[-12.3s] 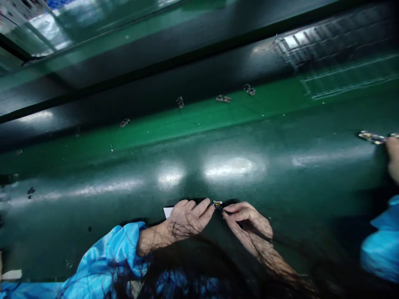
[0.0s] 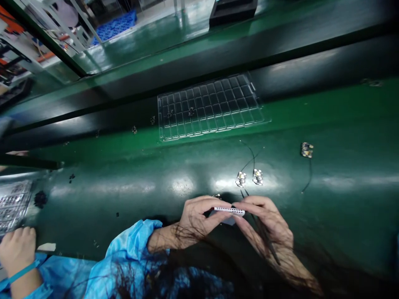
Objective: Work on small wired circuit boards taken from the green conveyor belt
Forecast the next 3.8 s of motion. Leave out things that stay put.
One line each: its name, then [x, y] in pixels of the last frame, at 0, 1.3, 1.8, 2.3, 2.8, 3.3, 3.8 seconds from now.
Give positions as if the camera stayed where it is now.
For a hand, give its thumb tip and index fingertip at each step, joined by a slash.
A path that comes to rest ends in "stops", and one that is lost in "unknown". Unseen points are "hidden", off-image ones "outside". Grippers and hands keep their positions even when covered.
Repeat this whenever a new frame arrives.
black tweezers: [259, 226] [268, 225] [267, 225] [266, 222] [265, 208] [251, 210] [249, 212]
white sticker sheet: [228, 214] hidden hidden [231, 222] [213, 219] [207, 212] [203, 205]
right hand: [238, 218]/[238, 206] [248, 223]/[259, 228] [250, 223]/[262, 227] [250, 221]/[260, 226] [242, 203]/[252, 207] [228, 205]/[234, 208] [226, 206]/[231, 209]

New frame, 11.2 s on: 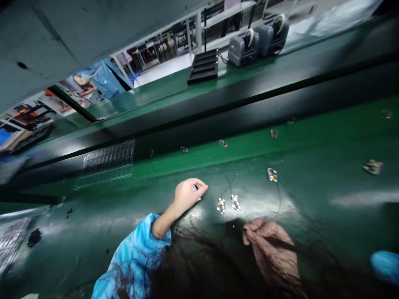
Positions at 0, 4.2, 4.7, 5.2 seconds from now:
black tweezers: [269, 239] [234, 246] [235, 242] [218, 237]
white sticker sheet: [195, 191] hidden [170, 241] [188, 228]
small wired circuit board: [221, 205] hidden [206, 232] hidden
right hand: [250, 235]/[258, 240] [216, 241]/[216, 242] [220, 237]/[219, 236] [205, 233]/[202, 229]

